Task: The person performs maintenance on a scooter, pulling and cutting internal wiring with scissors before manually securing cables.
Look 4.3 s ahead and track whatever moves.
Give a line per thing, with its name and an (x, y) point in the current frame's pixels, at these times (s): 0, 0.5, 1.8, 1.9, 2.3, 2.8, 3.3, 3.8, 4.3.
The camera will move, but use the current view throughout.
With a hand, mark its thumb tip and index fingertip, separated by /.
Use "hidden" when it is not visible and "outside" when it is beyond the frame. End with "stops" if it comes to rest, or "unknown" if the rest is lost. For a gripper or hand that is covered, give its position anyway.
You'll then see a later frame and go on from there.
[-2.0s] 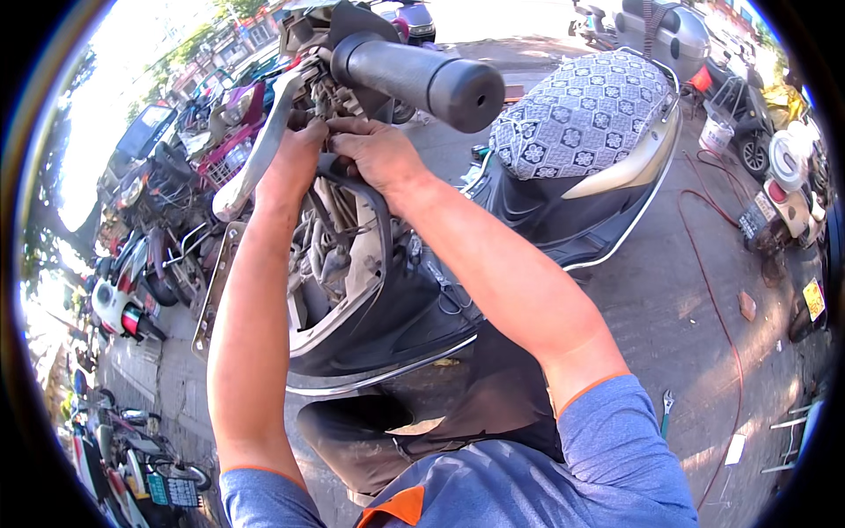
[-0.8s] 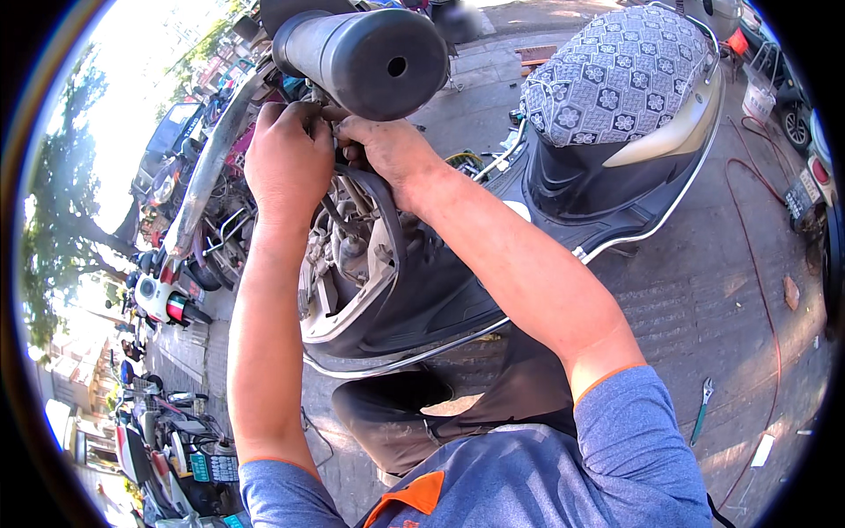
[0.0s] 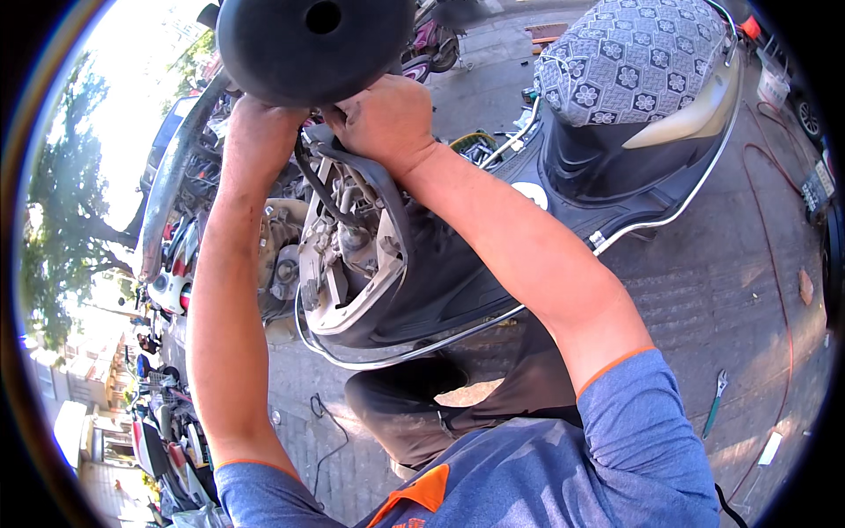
scooter handlebar with black grip and silver brake lever: (271, 26) (271, 26) (271, 26) (271, 26) (271, 26) (271, 26) (253, 33) (234, 48) (245, 41)
black sleeved wiring bundle: (304, 139) (312, 132) (342, 172) (338, 169) (345, 170) (321, 137) stops
left hand: (303, 102)/(306, 96) (310, 107)/(319, 100) (328, 107)/(334, 93) (329, 109)/(334, 93) (327, 92)/(325, 93) (263, 298)/(292, 261) (359, 410)/(383, 412) (363, 415)/(385, 417) (363, 416)/(385, 421)
right hand: (330, 107)/(335, 100) (334, 106)/(337, 100) (335, 104)/(346, 101) (333, 105)/(343, 101) (467, 161)/(465, 160) (516, 150)/(509, 147) outside outside outside

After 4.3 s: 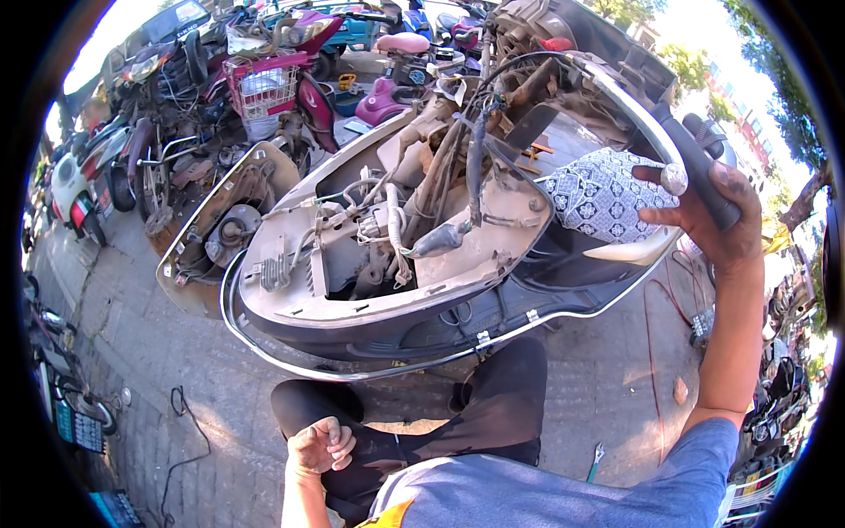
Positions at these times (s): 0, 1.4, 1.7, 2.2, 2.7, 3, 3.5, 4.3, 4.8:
scooter handlebar with black grip and silver brake lever: (607, 73) (624, 94) (616, 86) stops
black sleeved wiring bundle: (478, 135) (478, 135) (465, 126) (471, 127) (462, 125) (464, 129) (473, 131) stops
left hand: (307, 432)/(332, 441) (379, 279)/(384, 264) (466, 90)/(457, 94) (469, 85)/(477, 89) (465, 76)/(472, 87) (481, 94)/(480, 96) (478, 91)/(479, 103) (474, 93)/(472, 89) (472, 88)/(482, 78)
right hand: (722, 165)/(668, 132) (713, 168)/(657, 152) (650, 181)/(609, 174) (513, 109)/(518, 95) (491, 99)/(496, 89) (488, 100)/(495, 91) (487, 101)/(508, 92) (503, 111)/(502, 93) (496, 107)/(496, 103)

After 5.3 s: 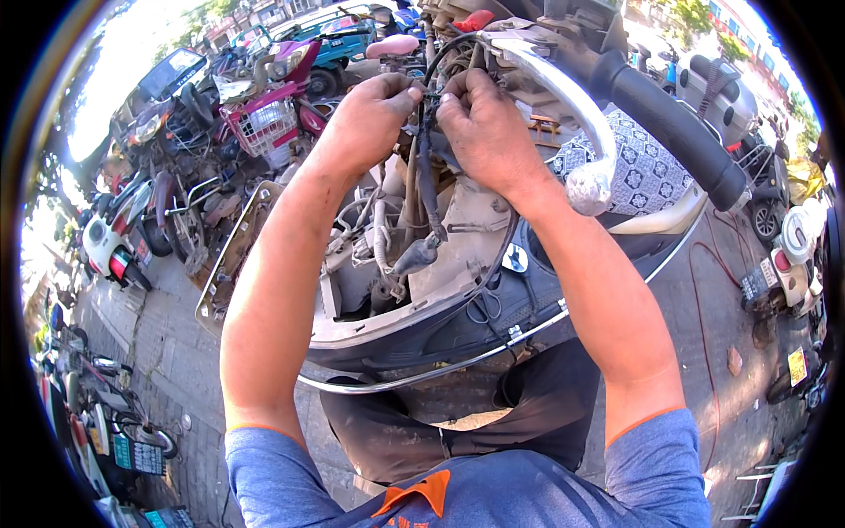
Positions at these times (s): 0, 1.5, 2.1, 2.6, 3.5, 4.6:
black sleeved wiring bundle: (425, 129) (418, 137) (417, 140) (411, 143) (409, 144) (414, 136)
right hand: (449, 105)/(452, 98) (452, 137)/(433, 105) (458, 143)/(435, 113) (458, 143)/(435, 104) (411, 100)/(436, 102) (428, 100)/(435, 102)

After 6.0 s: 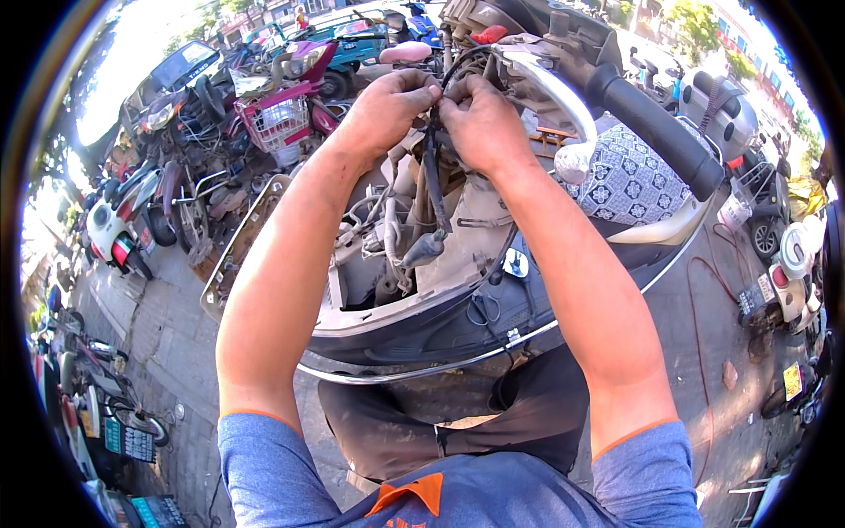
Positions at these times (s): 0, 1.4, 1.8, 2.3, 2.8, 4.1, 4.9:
black sleeved wiring bundle: (432, 132) (440, 133) (437, 136) (435, 135) (430, 133) (456, 146) (447, 135)
left hand: (437, 91)/(442, 91) (443, 98)/(442, 97) (440, 98)/(447, 99) (439, 98)/(440, 102) (434, 94)/(441, 96) (447, 127)/(449, 115) (437, 107)/(443, 101)
right hand: (441, 102)/(453, 99) (453, 103)/(459, 103) (448, 108)/(455, 104) (453, 105)/(462, 96) (445, 105)/(449, 98) (447, 98)/(447, 111) (458, 108)/(453, 107)

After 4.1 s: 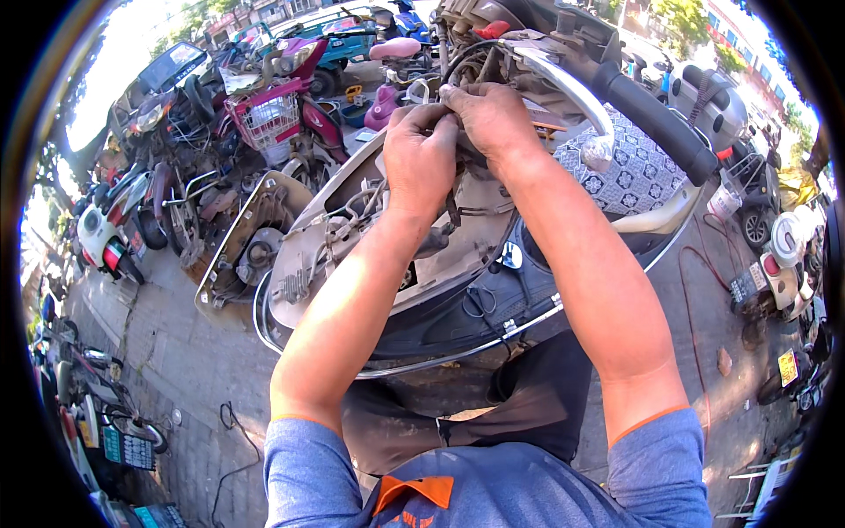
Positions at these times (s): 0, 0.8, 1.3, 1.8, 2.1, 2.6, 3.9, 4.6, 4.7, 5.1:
black sleeved wiring bundle: (456, 137) (446, 127) (445, 133) (442, 132) (442, 133) (439, 128) (440, 136) (433, 129) stops
left hand: (448, 119)/(449, 107) (437, 99)/(442, 93) (443, 100)/(439, 90) (446, 96)/(438, 92) (454, 98)/(441, 98) (443, 97)/(437, 96) (455, 86)/(428, 84) (445, 87)/(428, 81) (436, 84)/(425, 76) (425, 90)/(425, 94)
right hand: (446, 91)/(446, 104) (457, 100)/(451, 100) (459, 99)/(449, 99) (453, 90)/(439, 92) (459, 96)/(448, 96) (453, 92)/(443, 93) (461, 89)/(446, 88) (462, 94)/(448, 89) (459, 95)/(443, 89) (463, 147)/(459, 134)

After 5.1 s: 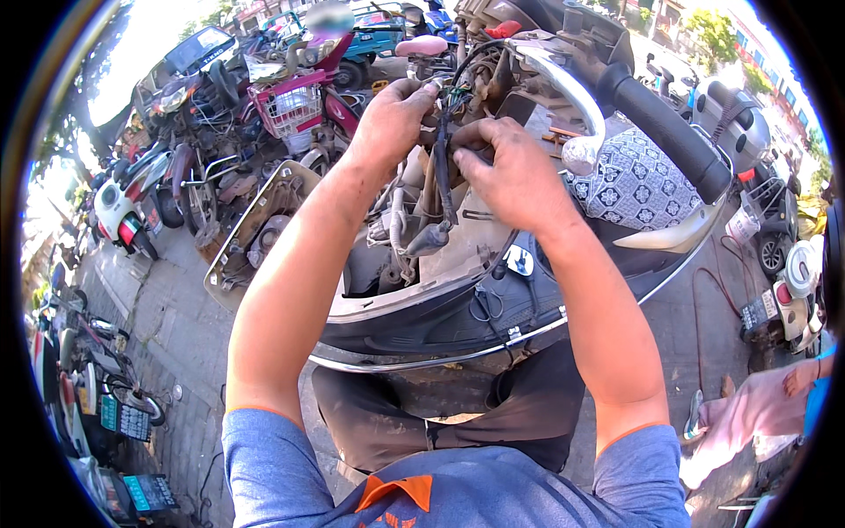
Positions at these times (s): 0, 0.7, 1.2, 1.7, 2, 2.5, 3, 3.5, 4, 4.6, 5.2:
black-handled metal scissors: (485, 301) (485, 301) (485, 301) (476, 289) (491, 271) (549, 337) (539, 213) (497, 169) (502, 165) (508, 180) (514, 179)
black sleeved wiring bundle: (441, 132) (419, 120) hidden hidden hidden (439, 158) (445, 151) (462, 137) (476, 134) (478, 140) (477, 146)
left hand: (436, 89)/(438, 93) (409, 133)/(411, 131) (409, 147)/(402, 142) (362, 188)/(341, 151) (386, 155)/(367, 139) (440, 139)/(433, 132) (440, 142)/(453, 135) (473, 150)/(486, 138) (479, 145)/(495, 132) (477, 132)/(488, 143) (475, 135)/(483, 144)
right hand: (470, 148)/(468, 135) (538, 214)/(549, 188) (498, 312)/(498, 310) (475, 298)/(478, 295) (478, 293)/(484, 289) (527, 355)/(539, 352) (525, 260)/(559, 252) (500, 225)/(548, 215) (503, 217)/(550, 217) (510, 221)/(550, 221) (522, 222)/(559, 218)

